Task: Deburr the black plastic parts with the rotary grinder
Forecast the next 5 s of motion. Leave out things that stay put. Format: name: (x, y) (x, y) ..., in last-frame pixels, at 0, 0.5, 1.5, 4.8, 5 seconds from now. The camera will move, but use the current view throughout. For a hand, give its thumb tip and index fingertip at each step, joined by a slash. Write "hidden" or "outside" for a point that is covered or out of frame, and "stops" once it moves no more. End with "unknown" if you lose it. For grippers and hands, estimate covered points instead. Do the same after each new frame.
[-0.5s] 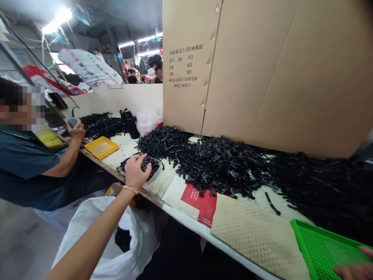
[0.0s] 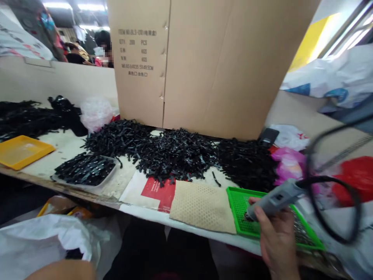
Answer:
grey corded rotary tool: (276, 199) (258, 164) stops
curved black plastic strip: (216, 180) (216, 180) (213, 171) (183, 220) (192, 221)
curved black plastic strip: (119, 162) (119, 162) (126, 156) hidden hidden
right hand: (256, 206)/(270, 194) (225, 198)/(230, 186) (211, 172)/(207, 167) (180, 223)/(182, 222) (180, 224)/(181, 220)

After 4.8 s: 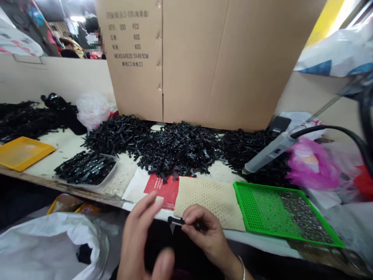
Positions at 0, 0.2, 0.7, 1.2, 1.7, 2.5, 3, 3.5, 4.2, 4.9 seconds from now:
curved black plastic strip: (188, 223) (197, 224) (200, 206) (187, 215) (190, 216) (166, 205) (179, 229) (185, 233) (189, 232) (186, 239)
curved black plastic strip: hidden hidden (177, 207) (182, 207) (187, 210) (165, 198) (180, 217) (187, 225) stops
short black plastic link: hidden hidden hidden hidden hidden (194, 173) (186, 210) (193, 220) (194, 220) (192, 214)
right hand: (184, 226)/(186, 225) (185, 227)/(185, 223) (200, 210)/(196, 199) (191, 216)/(187, 218) (189, 223)/(186, 218) (197, 175)/(195, 172) (196, 210)/(185, 205) (196, 223)/(193, 211) (195, 229)/(193, 212) (194, 217)/(193, 207)

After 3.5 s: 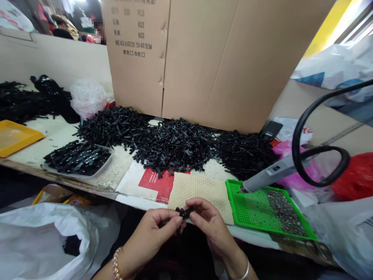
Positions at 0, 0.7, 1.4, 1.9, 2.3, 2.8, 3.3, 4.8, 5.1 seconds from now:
grey corded rotary tool: (273, 173) (273, 173) (273, 173) (273, 173) (273, 173) (273, 173) (273, 173) (273, 173) (254, 156)
curved black plastic strip: (180, 224) (182, 223) (180, 229) (181, 228) (182, 229) (182, 223) (184, 223) (190, 209) (209, 190)
curved black plastic strip: (182, 216) (184, 216) (182, 215) (183, 214) (184, 214) (182, 209) (181, 209) (189, 201) (211, 187)
short black plastic link: (188, 212) (188, 212) (187, 206) (188, 206) (189, 205) (188, 203) (187, 203) (194, 208) (213, 191)
left hand: (186, 217)/(186, 230) (185, 217)/(187, 229) (186, 220)/(185, 233) (188, 218)/(187, 232) (189, 218)/(187, 229) (189, 213)/(188, 221) (191, 216)/(189, 226) (195, 207)/(191, 204) (215, 187)/(212, 187)
right hand: (190, 215)/(187, 204) (189, 220)/(187, 205) (189, 209)/(188, 200) (191, 207)/(189, 200) (193, 208)/(191, 201) (190, 208)/(190, 200) (188, 206)/(188, 195) (216, 216)/(221, 204) (240, 171)/(258, 156)

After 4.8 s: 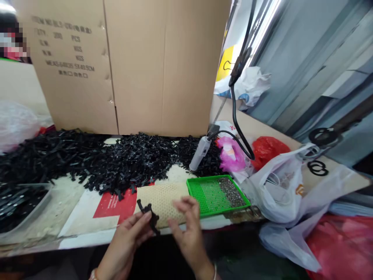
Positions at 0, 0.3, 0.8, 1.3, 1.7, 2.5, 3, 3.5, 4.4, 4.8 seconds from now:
grey corded rotary tool: (200, 153) (194, 154) (226, 174) (227, 176) (227, 176) (221, 164) (208, 162) (209, 163) (201, 162) (221, 164)
curved black plastic strip: (150, 219) (168, 195) (183, 194) stops
curved black plastic strip: (148, 212) (170, 191) (185, 192) stops
short black plastic link: (153, 217) (172, 194) (187, 196) stops
left hand: (154, 215)/(152, 214) (173, 189)/(171, 191) (190, 191)/(186, 194) stops
right hand: (172, 216)/(176, 203) (187, 169)/(199, 154) (212, 176)/(211, 173) (213, 177)/(212, 176) (212, 178)/(212, 177) (213, 163)/(208, 161) (200, 161)/(197, 161) (199, 162)/(196, 162) (189, 166)/(189, 168) (204, 166)/(203, 161)

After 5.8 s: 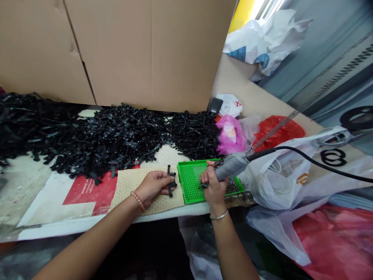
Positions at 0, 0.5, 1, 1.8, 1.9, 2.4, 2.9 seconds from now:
grey corded rotary tool: (226, 170) (225, 170) (220, 161) (209, 160) stops
right hand: (208, 167)/(208, 164) (207, 168)/(207, 167) (204, 159)/(197, 154) (190, 159)/(188, 156) stops

